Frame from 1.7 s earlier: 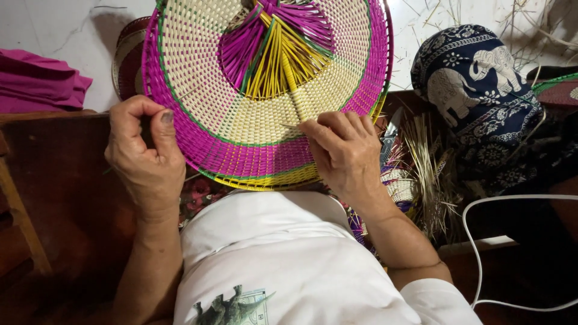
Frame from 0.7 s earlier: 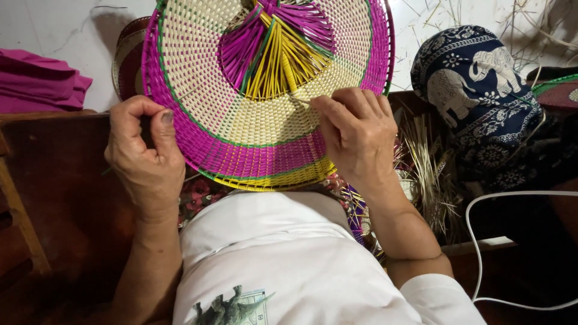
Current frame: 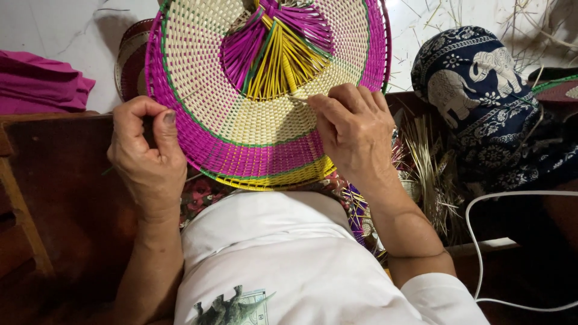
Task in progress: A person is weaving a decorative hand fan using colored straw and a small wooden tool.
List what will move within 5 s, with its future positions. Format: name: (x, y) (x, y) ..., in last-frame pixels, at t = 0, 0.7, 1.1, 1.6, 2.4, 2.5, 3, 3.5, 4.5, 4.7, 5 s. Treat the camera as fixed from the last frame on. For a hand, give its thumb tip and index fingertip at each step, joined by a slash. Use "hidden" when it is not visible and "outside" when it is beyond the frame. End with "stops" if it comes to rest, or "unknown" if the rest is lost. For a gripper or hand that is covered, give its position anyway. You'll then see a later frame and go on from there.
round woven straw fan: (269, 68) (270, 68) (270, 68) (270, 67) (256, 75) (255, 72) (257, 69) (253, 41) (259, 54) (256, 58) (248, 65)
green straw strip: (108, 170) (107, 169) (108, 169) (109, 168) (147, 107) (143, 105) hidden hidden hidden (122, 185) (122, 205)
left hand: (166, 107)/(160, 112) (165, 106)/(160, 111) (165, 106)/(160, 110) (165, 106)/(161, 109) (139, 115)/(125, 106) (135, 117)/(123, 102) (161, 131)/(152, 114) (163, 103)/(177, 111) (226, 129)/(231, 121) (224, 131)/(229, 129) (221, 138)/(218, 129)
right hand: (323, 104)/(312, 105) (324, 104)/(313, 107) (321, 103)/(313, 105) (321, 107)/(311, 107) (295, 125)/(286, 121) (294, 127)/(285, 122) (286, 109)/(281, 102) (287, 70)/(288, 64) (253, 109)/(249, 99) (238, 125)/(229, 104) (238, 129)/(233, 120)

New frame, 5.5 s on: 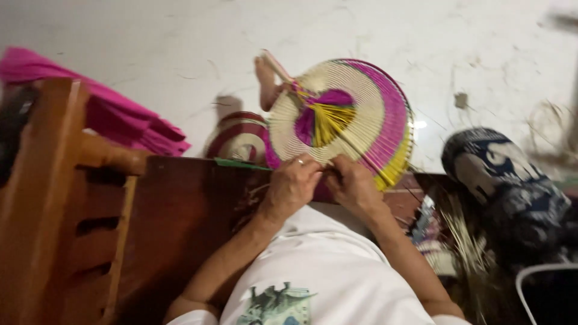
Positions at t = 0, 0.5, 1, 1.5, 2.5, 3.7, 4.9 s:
round woven straw fan: (340, 126) (337, 121) (324, 107) (360, 121) (361, 115) (378, 121) (378, 121)
small wooden weaving tool: hidden hidden hidden (501, 101) hidden (378, 155) (385, 147)
green straw strip: (239, 163) (175, 200) hidden hidden hidden hidden (256, 136)
left hand: (320, 172)/(319, 170) (247, 151)/(247, 150) (243, 149)/(246, 147) (277, 159)/(276, 156) (322, 96)/(319, 95) (357, 141)/(351, 141) (330, 107)/(324, 109)
right hand: (326, 176)/(328, 166) (414, 137)/(427, 132) (398, 145)/(399, 130) (483, 97)/(474, 86) (429, 164)/(432, 170) (388, 159)/(385, 154) (396, 152)/(393, 145)

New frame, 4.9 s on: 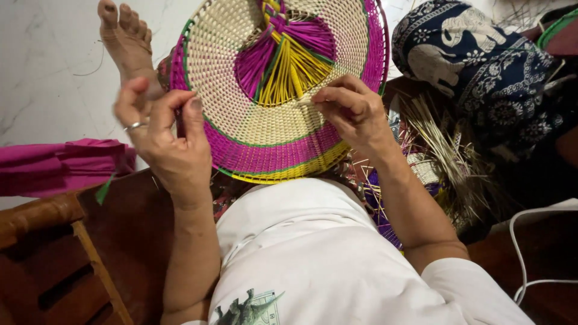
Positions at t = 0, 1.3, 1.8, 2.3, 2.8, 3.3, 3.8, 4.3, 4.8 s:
green straw strip: (107, 187) (195, 126) stops
left hand: (199, 94)/(195, 97) (214, 102)/(211, 101) stops

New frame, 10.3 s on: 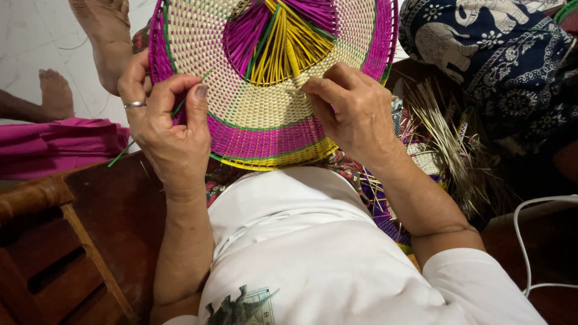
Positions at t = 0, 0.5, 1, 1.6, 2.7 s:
right hand: (308, 85)/(308, 87) (307, 87)/(307, 87) (306, 88)/(308, 90) (309, 87)/(308, 90) (307, 98)/(309, 97)

